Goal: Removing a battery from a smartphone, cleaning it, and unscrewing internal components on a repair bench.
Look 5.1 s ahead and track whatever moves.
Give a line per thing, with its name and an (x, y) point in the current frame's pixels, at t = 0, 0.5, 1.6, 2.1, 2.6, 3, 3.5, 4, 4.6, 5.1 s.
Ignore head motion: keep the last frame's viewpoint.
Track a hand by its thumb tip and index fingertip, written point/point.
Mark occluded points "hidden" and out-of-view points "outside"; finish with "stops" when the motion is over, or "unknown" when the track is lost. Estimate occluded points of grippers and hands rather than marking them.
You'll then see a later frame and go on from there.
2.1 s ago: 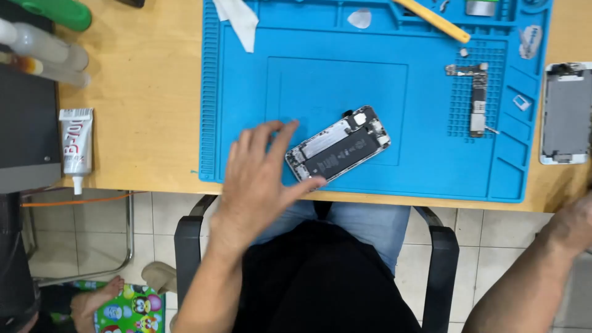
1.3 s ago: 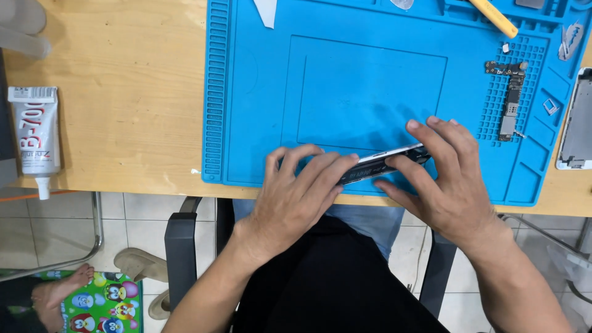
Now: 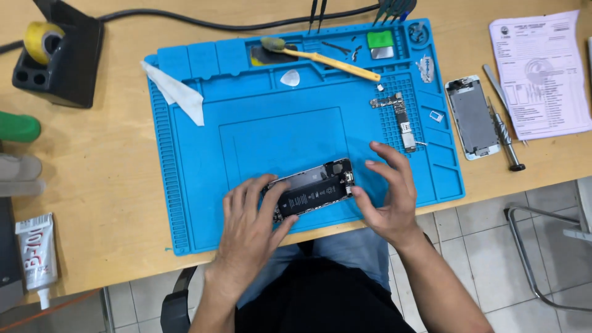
clear squeeze bottle with needle tip: (17, 167) (17, 167) (173, 153) (409, 157) (400, 188) (397, 196) (412, 198) (433, 208) (424, 208) (319, 248)
left hand: (297, 216)/(286, 184) (307, 216)/(286, 189) (124, 231)/(129, 221) (302, 216)/(271, 177) (299, 214)/(288, 193) (300, 214)/(289, 192) (300, 214)/(288, 192) (300, 213)/(287, 192) (298, 216)/(278, 180) (310, 272)/(301, 237)
right hand: (355, 185)/(367, 164) (368, 178)/(370, 163) (370, 196)/(360, 176) (422, 168)/(406, 143) (401, 205)/(404, 172) (396, 216)/(403, 179) (411, 217)/(420, 181) (430, 229)/(446, 191) (447, 210)/(419, 190) (337, 238)/(307, 220)

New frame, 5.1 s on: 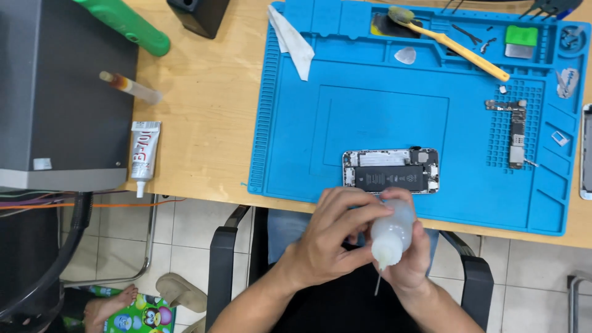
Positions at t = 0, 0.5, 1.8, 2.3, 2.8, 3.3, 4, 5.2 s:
clear squeeze bottle with needle tip: (392, 229) (164, 94) (171, 81) stops
translucent plastic pry pick: (406, 56) (406, 56) hidden (420, 151) (412, 174) (405, 195) (401, 196) (401, 199)
left hand: (387, 246)/(386, 210) (176, 105)/(159, 93) (378, 199)/(360, 150) (380, 199)/(366, 153) stops
right hand: (419, 224)/(385, 200) (461, 174)/(471, 156) (412, 60)/(404, 40) (426, 155)/(420, 146) (409, 208)/(413, 202) (410, 201)/(412, 199) (402, 206)/(406, 203) (399, 206)/(404, 209)

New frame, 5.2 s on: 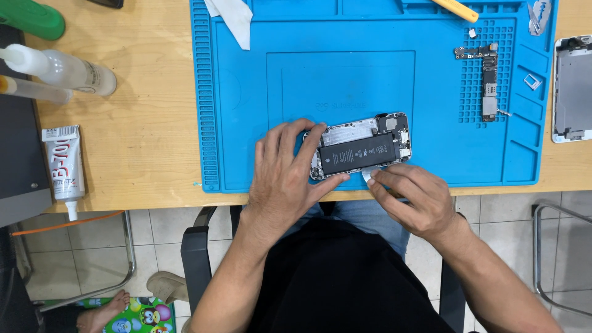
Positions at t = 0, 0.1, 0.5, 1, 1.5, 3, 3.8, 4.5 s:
opened smartphone housing: (359, 146) (359, 147) (360, 147) (357, 158) (359, 158) (357, 162) (357, 161) (363, 159)
black phone battery: (358, 154) (358, 154) (359, 155) (355, 164) stops
translucent plastic pry pick: (369, 174) (369, 175) (369, 174) (366, 144) hidden (351, 150) (344, 149) (344, 148)
left hand: (351, 175)/(322, 127) (350, 175)/(322, 126) (349, 176)/(323, 130) (349, 176)/(331, 141) (350, 177)/(332, 142) (352, 180)/(333, 140) stops
right hand: (369, 181)/(374, 183) (369, 183)/(374, 183) (374, 184)/(378, 179) (368, 149)/(371, 145) (368, 149)/(373, 144) (354, 156)/(359, 151) (347, 152)/(352, 147) (350, 152)/(352, 147)

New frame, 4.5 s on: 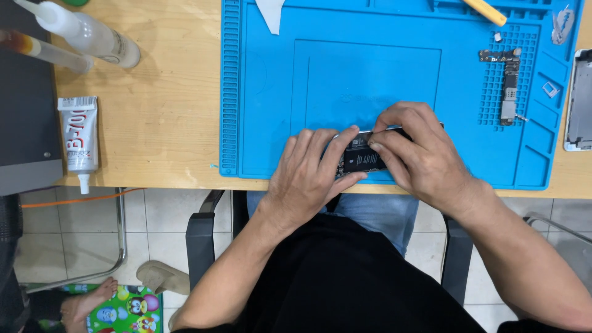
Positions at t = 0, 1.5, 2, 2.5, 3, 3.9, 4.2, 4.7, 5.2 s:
opened smartphone housing: (384, 152) (385, 140) (342, 88) (348, 110) (362, 125) (348, 127) (348, 128) (353, 128) (355, 126)
black phone battery: (375, 157) (389, 150) (354, 88) (352, 102) (362, 117) (351, 116) (351, 118) (356, 119) (358, 117)
translucent plastic pry pick: (366, 139) (480, 178) (483, 166) (430, 153) (386, 145) (358, 139) (352, 147) (357, 145) (357, 144)
left hand: (369, 173)/(353, 127) (388, 172)/(399, 107) (348, 84)/(324, 52) (351, 199)/(353, 165) (347, 149)/(330, 120) (350, 151)/(324, 127) (339, 131)/(325, 126) (351, 154)/(345, 116) (356, 150)/(346, 115)
right hand: (372, 143)/(374, 139) (481, 180)/(481, 178) (490, 169)/(489, 164) (439, 154)/(437, 154) (392, 148)/(387, 150) (370, 152)/(359, 141) (358, 161)/(358, 148) (357, 157)/(366, 100) (358, 149)/(364, 103)

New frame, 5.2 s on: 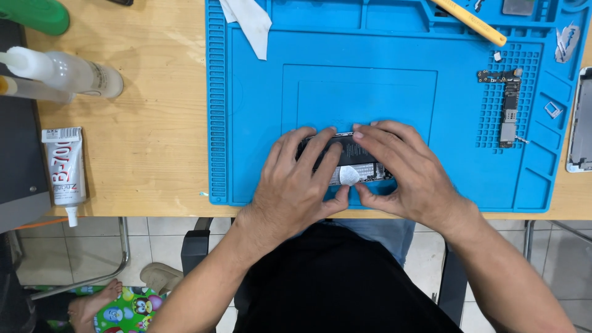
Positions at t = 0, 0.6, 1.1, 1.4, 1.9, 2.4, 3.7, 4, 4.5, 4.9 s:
opened smartphone housing: (346, 159) (345, 159) (340, 160) (338, 162) (336, 160) stops
translucent plastic pry pick: (349, 176) (349, 174) (361, 175) (356, 177) (344, 176) stops
left hand: (348, 181)/(336, 146) (350, 177)/(337, 145) (349, 168)/(348, 165) (362, 178)/(349, 163) (351, 181)/(348, 146) (349, 182)/(337, 150) (348, 181)/(338, 154) (351, 183)/(331, 157) stops
right hand: (350, 180)/(355, 136) (348, 179)/(351, 138) (360, 178)/(363, 139) (360, 173)/(362, 159) (355, 170)/(365, 152) (355, 174)/(365, 148) (356, 172)/(363, 153) (347, 180)/(366, 154) (349, 175)/(368, 157) (358, 164)/(360, 149)

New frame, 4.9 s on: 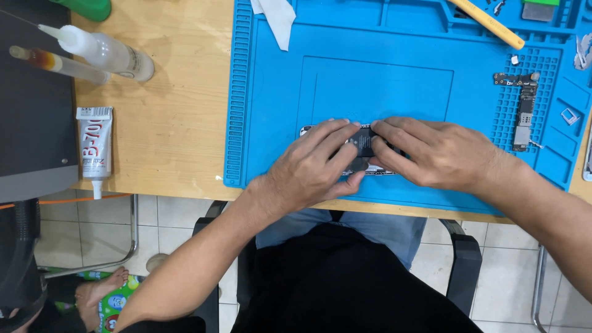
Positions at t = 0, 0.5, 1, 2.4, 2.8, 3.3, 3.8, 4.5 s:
black phone battery: (357, 142) (353, 139) (354, 132) hidden (535, 195) (502, 203) (472, 290) (448, 187)
translucent plastic pry pick: (359, 165) (356, 162) hidden (356, 186) (254, 119) (265, 115) stops
white cleaning cloth: (277, 19) (277, 19) (277, 19) (277, 19) (277, 19) (277, 19) (277, 19) outside
left hand: (366, 169)/(351, 150) (363, 166)/(350, 160) (353, 184)/(344, 178) (348, 190)/(341, 189) (245, 124)/(247, 132) (261, 123)/(255, 127) (268, 124)/(259, 113) (276, 17)/outside
right hand: (375, 156)/(379, 141) (373, 152)/(373, 140) (378, 144)/(376, 131) unknown

